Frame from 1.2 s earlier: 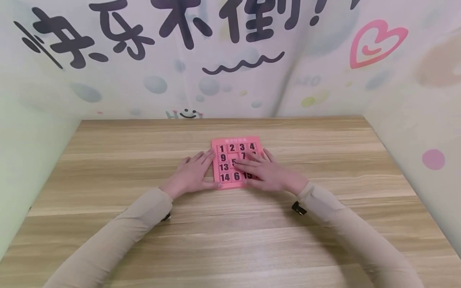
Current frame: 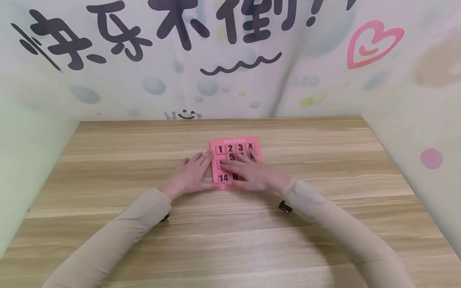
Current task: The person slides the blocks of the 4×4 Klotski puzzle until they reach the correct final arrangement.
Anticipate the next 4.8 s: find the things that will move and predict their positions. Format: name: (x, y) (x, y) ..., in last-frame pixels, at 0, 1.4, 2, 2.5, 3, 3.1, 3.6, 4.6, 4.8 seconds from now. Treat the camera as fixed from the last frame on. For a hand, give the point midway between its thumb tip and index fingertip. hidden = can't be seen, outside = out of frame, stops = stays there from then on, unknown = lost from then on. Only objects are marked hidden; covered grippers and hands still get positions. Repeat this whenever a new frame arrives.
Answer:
right hand: (223, 173) (257, 159) (254, 165) (241, 174) (242, 171) (244, 169) (245, 168) (240, 175) (243, 175)

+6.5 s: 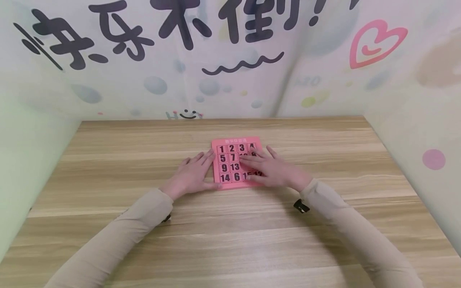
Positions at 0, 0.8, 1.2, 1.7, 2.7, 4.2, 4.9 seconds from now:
pink number 7 tile: (233, 158) (233, 158) (233, 158) (233, 158) (233, 158) (233, 158) (243, 157)
pink number 10 tile: (243, 157) (244, 156) (244, 156) (244, 156) (244, 156) (244, 162) (246, 166)
pink number 6 tile: (237, 177) (237, 177) (237, 177) (236, 170) (235, 161) stops
pink number 15 tile: (248, 176) (248, 176) (248, 176) (248, 176) (247, 175) (236, 177) (236, 177)
right hand: (242, 169) (239, 168) (242, 174) (242, 178) (250, 179) (246, 168) (238, 165)

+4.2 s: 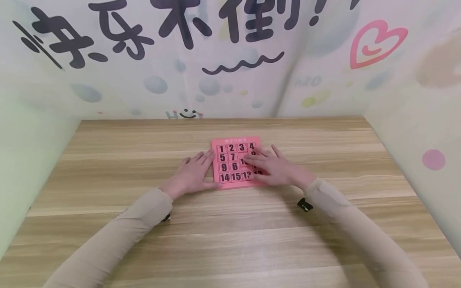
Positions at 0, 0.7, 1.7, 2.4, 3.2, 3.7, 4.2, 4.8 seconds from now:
pink number 7 tile: (233, 157) (243, 157) hidden (244, 157) stops
pink number 10 tile: (244, 162) (245, 166) (245, 166) (245, 166) (244, 166) (235, 167) stops
right hand: (246, 168) (238, 165) (241, 162) (259, 162) (250, 175) (239, 177) (256, 171) (265, 175)

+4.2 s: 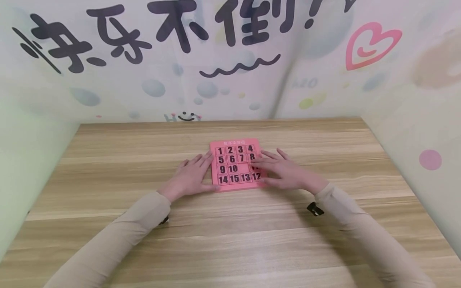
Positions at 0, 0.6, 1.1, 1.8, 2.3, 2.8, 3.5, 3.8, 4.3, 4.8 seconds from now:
pink number 11 tile: (254, 167) (253, 167) (246, 168) (243, 167) stops
pink number 12 tile: (256, 177) (256, 177) (256, 177) (256, 177) (256, 177) (256, 177) (255, 172) (254, 167) stops
right hand: (254, 172) (263, 176) (255, 178) unknown

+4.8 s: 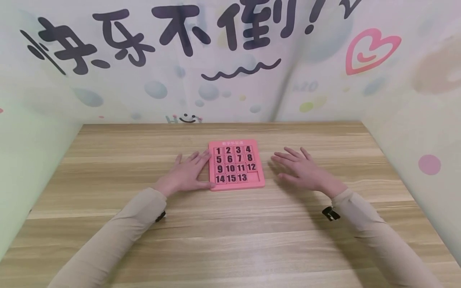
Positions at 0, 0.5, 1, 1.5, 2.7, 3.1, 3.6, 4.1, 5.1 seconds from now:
pink number 13 tile: (243, 178) (243, 178) (243, 178) (242, 178) (253, 176) stops
pink number 11 tile: (241, 168) (241, 168) (241, 168) (241, 168) (241, 168) (241, 168) (240, 167) (240, 167) (230, 167)
pink number 12 tile: (251, 167) (251, 167) (251, 167) (251, 167) (251, 167) hidden hidden hidden (240, 167)

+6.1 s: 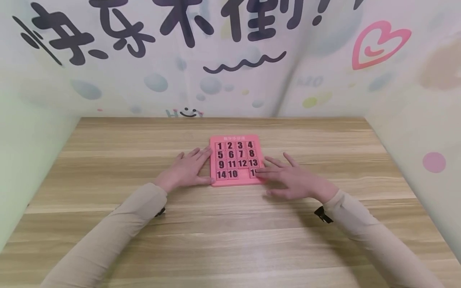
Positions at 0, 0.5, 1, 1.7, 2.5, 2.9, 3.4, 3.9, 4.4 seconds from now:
pink number 13 tile: (253, 162) (253, 162) hidden hidden (242, 163) stops
pink number 10 tile: (233, 174) (241, 174) (244, 173) (244, 173) (244, 173) (244, 173) (253, 173) hidden hidden
pink number 15 tile: (255, 173) hidden hidden hidden (254, 172) (253, 164) (253, 162) (253, 162) hidden
pink number 11 tile: (232, 164) (232, 164) (233, 167) (233, 174) (233, 174) (233, 174) (233, 174) (237, 174) hidden
pink number 12 tile: (242, 163) (242, 163) (242, 163) (233, 164) stops
right hand: (258, 183) (245, 185) (235, 179) (233, 176) (244, 175) (254, 173) (252, 182) (241, 185) (233, 179)

